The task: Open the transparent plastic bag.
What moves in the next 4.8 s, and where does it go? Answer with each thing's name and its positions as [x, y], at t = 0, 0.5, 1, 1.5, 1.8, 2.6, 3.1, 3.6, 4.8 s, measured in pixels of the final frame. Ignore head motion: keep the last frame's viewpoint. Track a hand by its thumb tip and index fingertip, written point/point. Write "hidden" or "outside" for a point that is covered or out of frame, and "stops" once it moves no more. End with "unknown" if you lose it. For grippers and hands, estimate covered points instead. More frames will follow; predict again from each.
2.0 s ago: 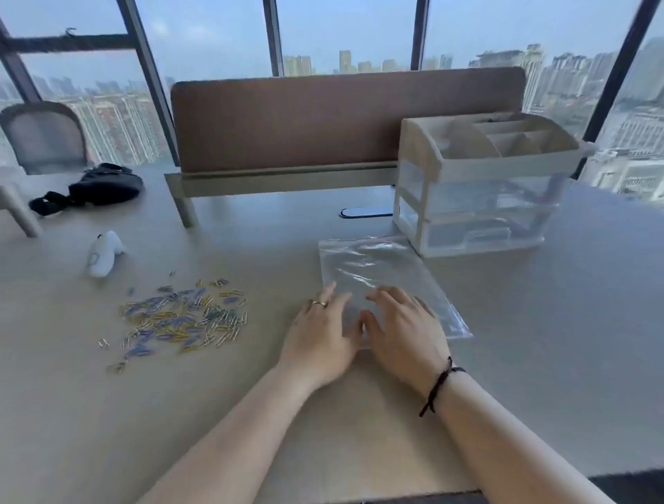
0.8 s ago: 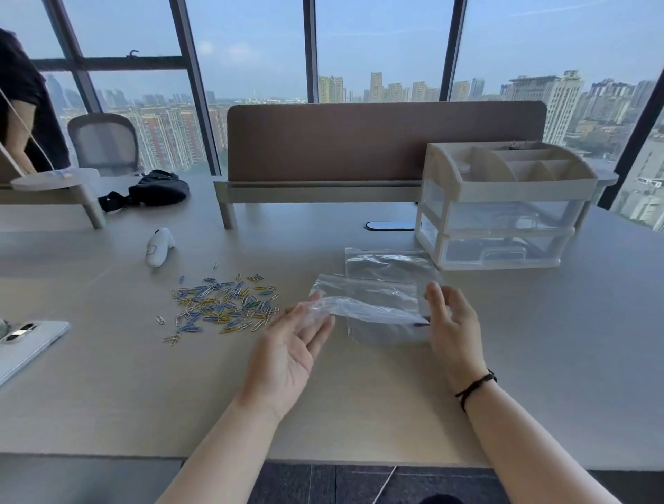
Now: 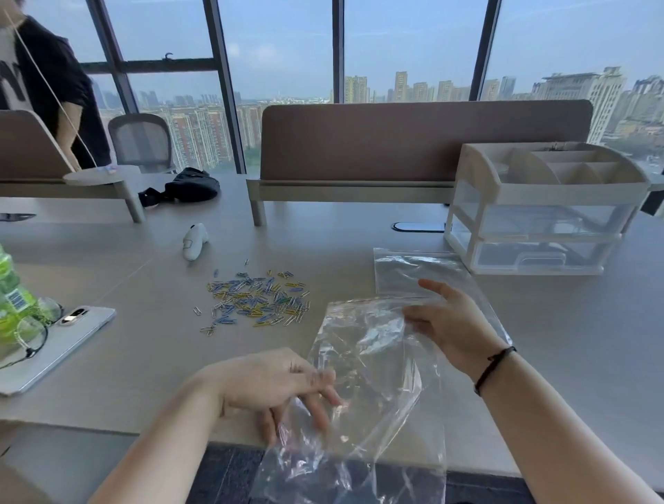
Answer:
transparent zip plastic bag: [365, 400] [340, 400] [301, 424] [240, 492] outside outside outside outside outside
left hand: [340, 372]/[340, 403] [338, 273]/[348, 320] [313, 339]/[316, 365] [253, 398]/[264, 410] [199, 437]/[212, 445] [181, 458]/[188, 486] [180, 457]/[184, 491] [176, 448]/[171, 500] outside
right hand: [404, 311]/[417, 282] [361, 323]/[344, 304] [318, 347]/[334, 347] [237, 411]/[252, 396] [173, 470]/[184, 455] [187, 465]/[177, 462] [188, 456]/[197, 473] [185, 443]/[199, 461] [193, 460]/[181, 451]

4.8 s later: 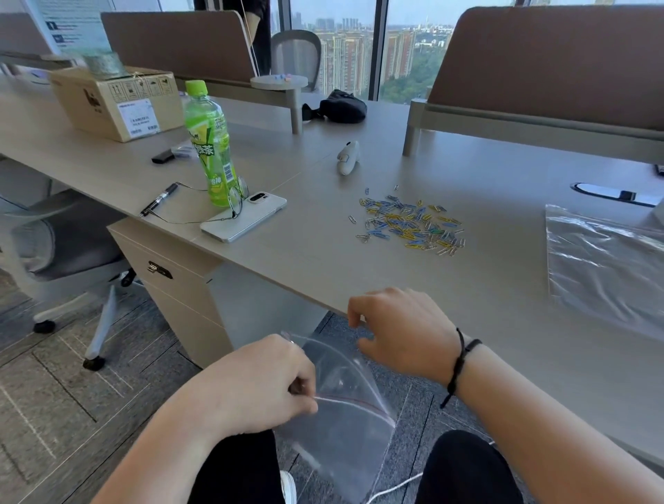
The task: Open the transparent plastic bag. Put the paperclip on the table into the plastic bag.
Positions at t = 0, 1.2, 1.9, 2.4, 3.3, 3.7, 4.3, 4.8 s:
transparent zip plastic bag: [342, 410] [332, 393] [338, 393] [346, 376] [350, 375] [347, 383] [339, 386] [338, 388]
left hand: [321, 402]/[310, 399] [310, 352]/[328, 350] [327, 361]/[326, 361] [334, 363]/[331, 364] [345, 364]/[345, 363] [347, 361]/[345, 359] [347, 353]/[346, 353] [347, 357]/[348, 354]
right hand: [358, 333]/[349, 323] [353, 371]/[351, 382] [404, 368]/[398, 381] [428, 245]/[429, 245] [425, 203]/[403, 253] [381, 218]/[363, 270] [356, 222]/[332, 274] [363, 227]/[329, 266]

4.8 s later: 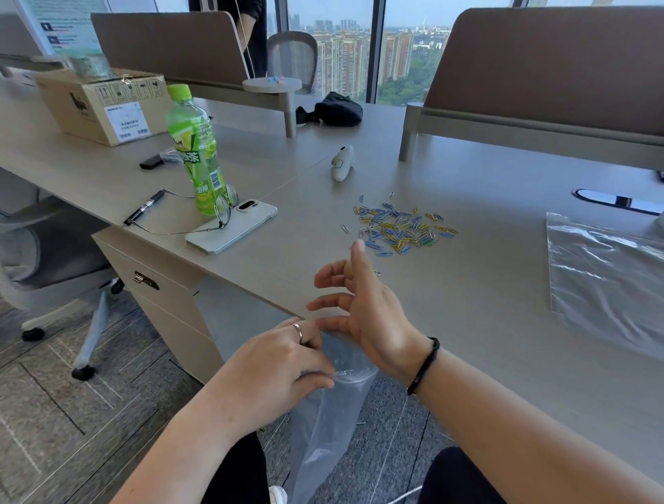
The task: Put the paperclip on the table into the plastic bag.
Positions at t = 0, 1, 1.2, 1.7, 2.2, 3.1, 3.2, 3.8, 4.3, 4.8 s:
transparent zip plastic bag: [326, 418] [321, 413] [322, 414] [327, 403] [324, 402] [324, 414] stops
right hand: [353, 244]/[317, 284] [355, 237]/[316, 263] [347, 258]/[301, 278] [422, 203]/[393, 222] [340, 261]/[343, 239] [320, 275]/[310, 284] [325, 275]/[313, 296] [371, 230]/[335, 252] [344, 233]/[301, 264] [343, 240]/[302, 269]

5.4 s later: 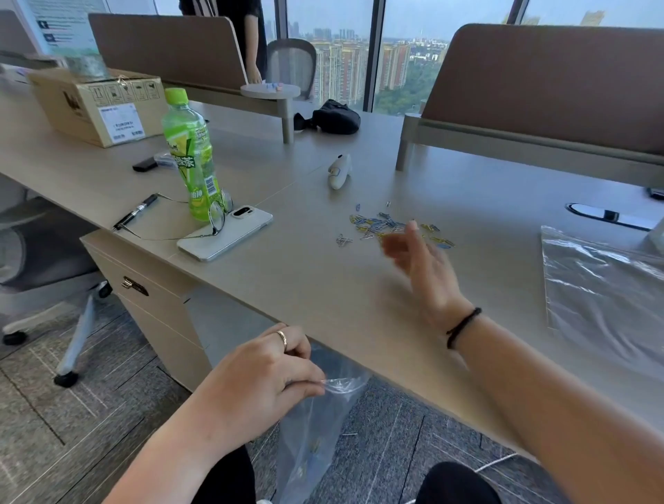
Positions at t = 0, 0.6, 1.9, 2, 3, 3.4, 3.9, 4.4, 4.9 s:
pile of colored paper clips: [392, 229] [394, 233] [380, 233] [381, 234] [378, 229] [376, 232] [364, 236] [341, 283] [330, 303]
right hand: [406, 223]/[380, 242] [406, 254]/[419, 236] [328, 247]/[285, 289] [328, 252]/[282, 295] [391, 228]/[376, 250] [386, 228]/[403, 220] [363, 240]/[354, 241] [331, 272]/[320, 286] [309, 238]/[292, 265]

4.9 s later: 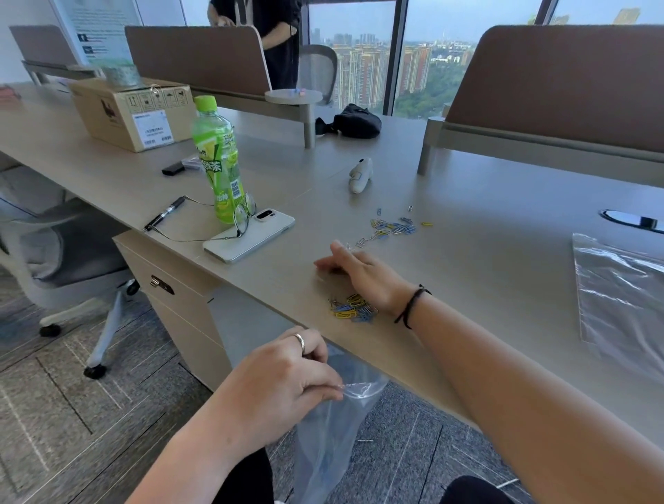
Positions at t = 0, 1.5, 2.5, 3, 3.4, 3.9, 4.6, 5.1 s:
transparent zip plastic bag: [334, 431] [336, 441] [336, 438] [337, 438] [333, 425] [325, 404] [324, 394] [328, 397]
pile of colored paper clips: [352, 307] [352, 337] [389, 229] [389, 229] [389, 229] [376, 229] [358, 242] [354, 265]
left hand: [348, 393]/[345, 388] [356, 399]/[354, 395] [352, 394]/[351, 392] [355, 393]/[354, 391] [347, 390]/[347, 387] [335, 379]/[335, 382] [332, 377]/[331, 377] [338, 370]/[340, 372]
right hand: [332, 242]/[314, 267] [349, 253]/[309, 288] [386, 251]/[340, 275] [358, 267]/[315, 293] [406, 222]/[397, 231] [380, 203]/[394, 204] [348, 220]/[351, 224] [328, 277]/[317, 278]

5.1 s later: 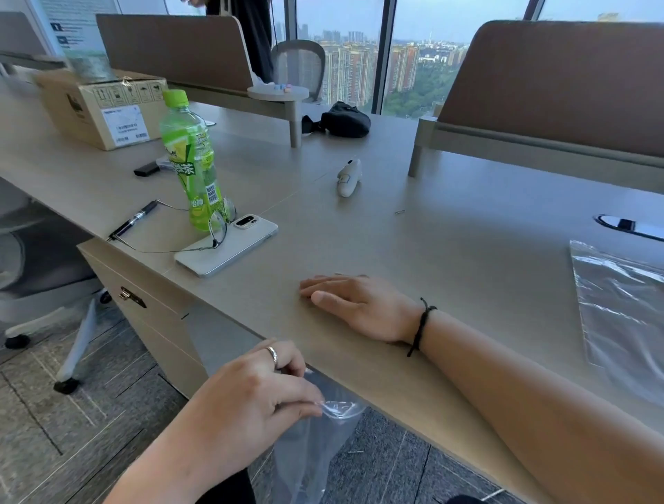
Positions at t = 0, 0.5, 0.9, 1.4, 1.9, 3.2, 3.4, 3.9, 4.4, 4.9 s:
transparent zip plastic bag: [311, 442] [318, 432] [307, 418] [307, 430] [310, 451] [315, 466] stops
pile of colored paper clips: [342, 280] [336, 317] [336, 317] [336, 317] [314, 328] [339, 359] [352, 345] [344, 351] [339, 369] [337, 371]
left hand: [323, 409]/[325, 409] [330, 418]/[326, 415] [315, 404]/[309, 406] [318, 401]/[316, 400] [324, 412]/[326, 406] [334, 422]/[334, 414] [335, 420]/[338, 411] stops
right hand: [313, 294]/[302, 294] [392, 211]/[415, 204] [366, 209]/[382, 212] [326, 255]/[317, 250] [307, 303]/[289, 317] [343, 349]/[317, 337] [363, 297]/[346, 292] [347, 273]/[312, 300] [343, 283]/[298, 314] [322, 279]/[280, 279]

